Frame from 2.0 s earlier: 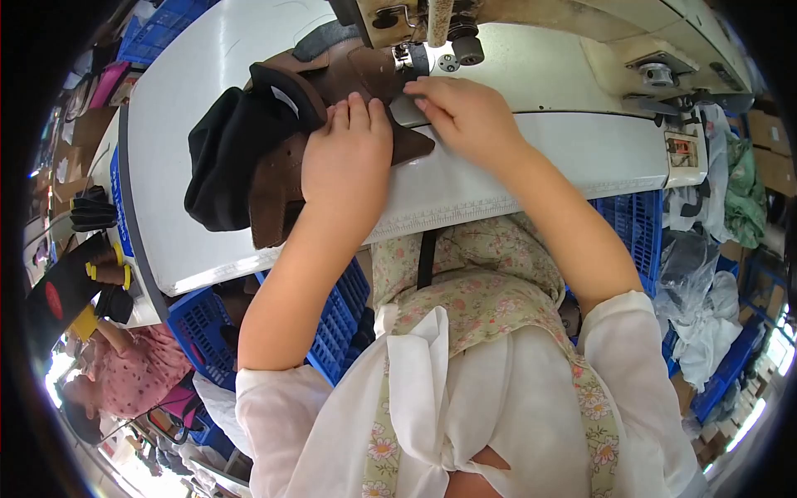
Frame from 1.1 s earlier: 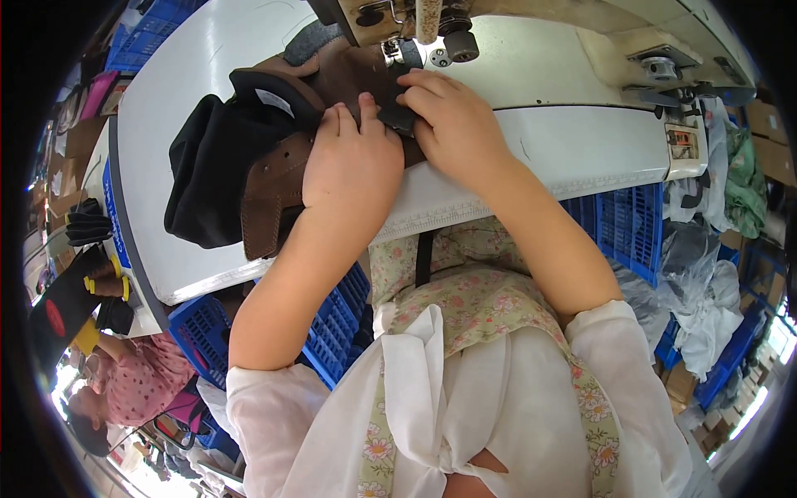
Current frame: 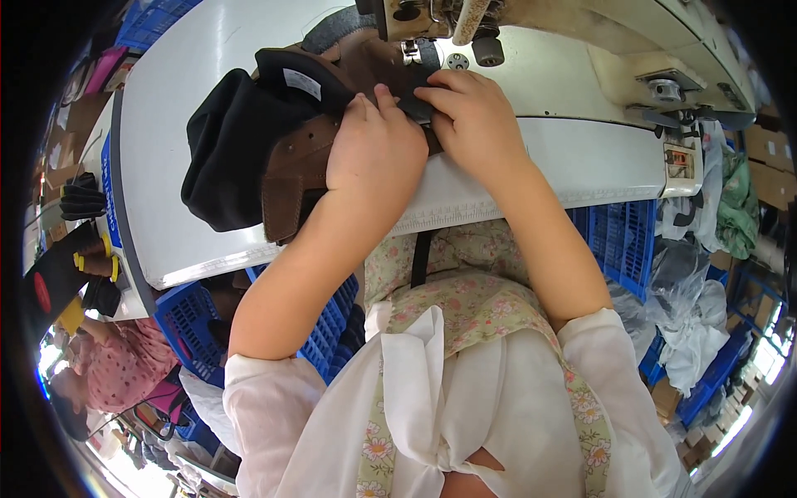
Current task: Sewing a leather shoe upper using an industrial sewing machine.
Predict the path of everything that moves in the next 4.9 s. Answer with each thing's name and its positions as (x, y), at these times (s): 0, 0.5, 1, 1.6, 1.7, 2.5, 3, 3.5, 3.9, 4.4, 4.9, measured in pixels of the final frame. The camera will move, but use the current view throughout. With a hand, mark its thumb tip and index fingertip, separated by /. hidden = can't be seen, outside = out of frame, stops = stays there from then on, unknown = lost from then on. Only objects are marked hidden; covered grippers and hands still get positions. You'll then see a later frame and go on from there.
brown leather shoe upper with black lining: (299, 127) (302, 125) (307, 124) (301, 122) (301, 122) (303, 118) (310, 121) (341, 99) (346, 90) (353, 79) (340, 89)
left hand: (390, 137)/(386, 120) (396, 132)/(389, 111) (392, 125)/(385, 105) (394, 144)/(392, 113) (392, 144)/(390, 110) (396, 139)/(400, 105) (398, 140)/(403, 105) (424, 141)/(409, 116) (436, 138)/(423, 107) (445, 129)/(431, 106) (434, 131)/(415, 94)
right hand: (439, 112)/(425, 94) (442, 105)/(426, 86) (436, 111)/(419, 93) (440, 115)/(421, 93) (440, 115)/(420, 93) (448, 107)/(425, 85) (443, 108)/(424, 94) (458, 106)/(428, 85) (472, 99)/(438, 78) (474, 95)/(441, 74) (470, 101)/(442, 80)

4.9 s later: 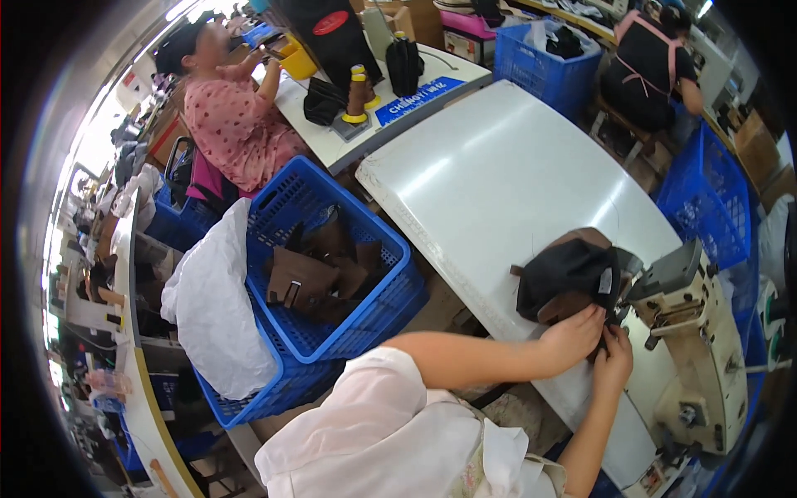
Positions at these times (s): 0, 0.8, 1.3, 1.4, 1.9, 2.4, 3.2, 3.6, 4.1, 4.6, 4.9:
brown leather shoe upper with black lining: (573, 278) (563, 269) (567, 269) (567, 270) (565, 274) (564, 279) (549, 290) (550, 291) (551, 295) stops
left hand: (583, 345)/(596, 321) (566, 327)/(584, 317) (576, 327)/(591, 316) (577, 328)/(591, 317) (578, 328)/(594, 316) (620, 225)/(620, 217) (591, 285)/(600, 268) (594, 295)/(597, 269) (597, 298)/(597, 269) (599, 300)/(603, 275) (598, 300)/(597, 278)
right hand: (605, 350)/(606, 328) (591, 344)/(598, 323) (602, 343)/(606, 321) (601, 337)/(604, 321) (604, 337)/(603, 322) (602, 343)/(600, 322) (599, 337)/(598, 332) stops

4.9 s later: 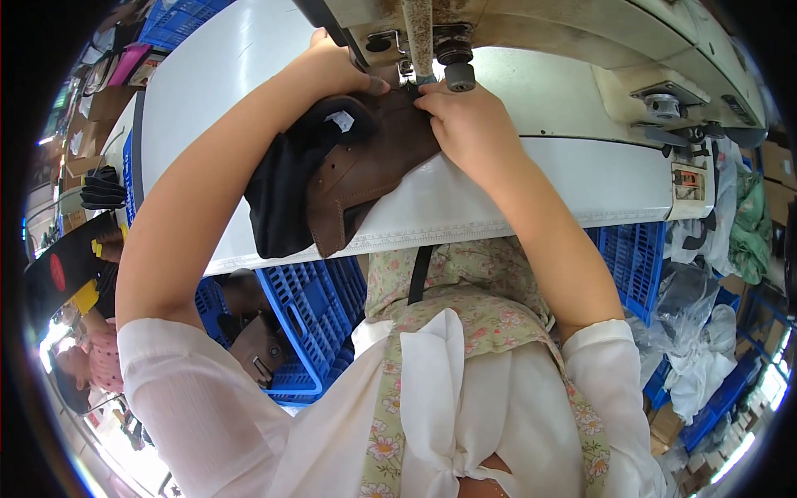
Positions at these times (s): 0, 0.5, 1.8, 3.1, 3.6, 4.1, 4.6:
brown leather shoe upper with black lining: (336, 159) (342, 150) (326, 142) (314, 112) (308, 110) (311, 108) (310, 103)
left hand: (386, 94)/(365, 74) (381, 82)/(350, 66) (402, 187)/(400, 132) (377, 154)/(400, 123) (379, 158)/(403, 126) (384, 148)/(407, 120) (382, 144)/(405, 117)
right hand: (436, 114)/(429, 114) (439, 104)/(424, 97) (432, 93)/(421, 89) (433, 104)/(412, 89) (441, 115)/(421, 96) (453, 110)/(427, 93) (457, 102)/(426, 89)

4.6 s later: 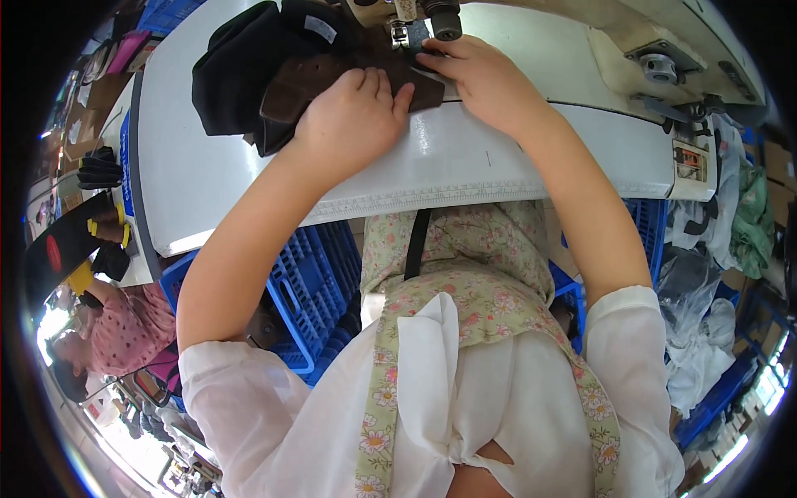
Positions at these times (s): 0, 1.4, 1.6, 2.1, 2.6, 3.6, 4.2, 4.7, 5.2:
brown leather shoe upper with black lining: (305, 68) (297, 52) (294, 53) (288, 47) (293, 43) (294, 42) (304, 40) (313, 32) (331, 27)
left hand: (375, 109)/(399, 82) (358, 90)/(396, 66) (356, 92)/(398, 74) (355, 87)/(395, 71) (371, 84)/(401, 62) (371, 80)/(400, 60) (361, 71)/(385, 56) (359, 69)/(388, 54) (359, 63)/(387, 52)
right hand: (452, 69)/(421, 56) (457, 51)/(421, 48) (459, 52)/(420, 51) (458, 56)/(419, 51) (455, 54)/(421, 49) (450, 58)/(420, 52) (452, 60)/(420, 51) (458, 58)/(414, 46) (450, 63)/(421, 52)

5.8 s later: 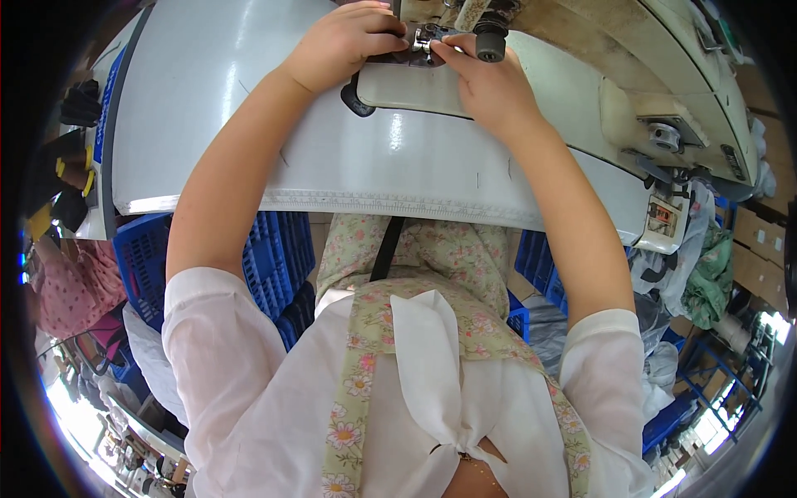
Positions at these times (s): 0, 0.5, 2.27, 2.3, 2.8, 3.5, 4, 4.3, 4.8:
brown leather shoe upper with black lining: (386, 44) (392, 50) outside outside outside outside outside (270, 14) outside
orange-handled thread snips: (660, 215) (660, 215) (660, 215) (660, 215) (660, 215) (660, 215) (657, 207) (663, 222) (568, 194)
left hand: (394, 54)/(409, 46) (375, 45)/(405, 37) (397, 81)/(397, 57) (396, 81)/(397, 57) (351, 58)/(385, 39) (357, 41)/(379, 28) (360, 34)/(380, 19) (351, 57)/(366, 30) (358, 48)/(375, 30)
right hand: (460, 73)/(436, 53) (466, 70)/(435, 49) (450, 79)/(448, 73) (450, 79)/(447, 73) (496, 110)/(485, 80) (749, 172)/(738, 172) (666, 210)/(668, 200) (657, 219)/(662, 216) (580, 176)/(564, 168)

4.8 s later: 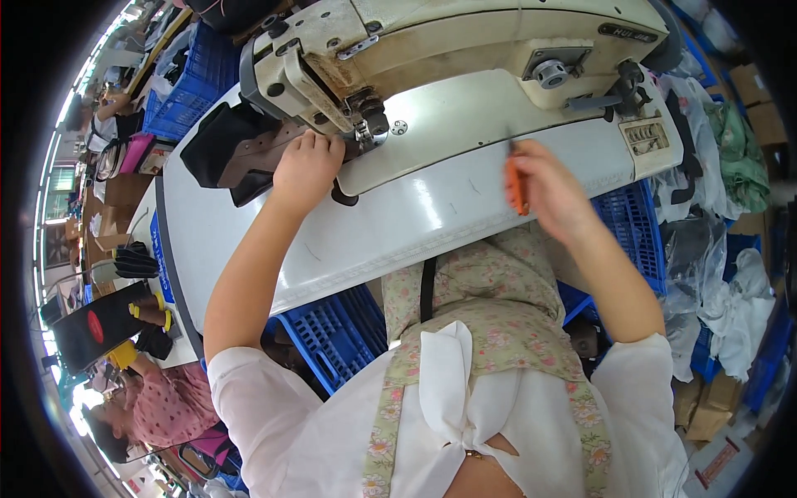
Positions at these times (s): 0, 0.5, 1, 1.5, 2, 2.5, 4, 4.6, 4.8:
brown leather shoe upper with black lining: (249, 149) (250, 142) (247, 141) (253, 157) (252, 160) (255, 158) (239, 270) (259, 273) (262, 278)
orange-handled thread snips: (514, 178) (335, 199) (329, 182) (366, 174) (339, 160) (340, 158) (409, 276) (386, 288) (372, 278)
left hand: (328, 160)/(330, 142) (347, 156)/(336, 144) (352, 161)/(343, 138) (316, 181)/(312, 148) (319, 182)/(312, 147) (320, 182)/(315, 145) (176, 342)/(166, 317) (184, 348)/(169, 317) (183, 351)/(170, 313)
right hand: (518, 157)/(507, 160) (320, 212)/(336, 129) (309, 189)/(304, 124) (379, 184)/(368, 158) (359, 167)/(347, 151) (362, 165)/(348, 149) (417, 293)/(390, 241) (389, 277)/(344, 251) (381, 285)/(345, 241)

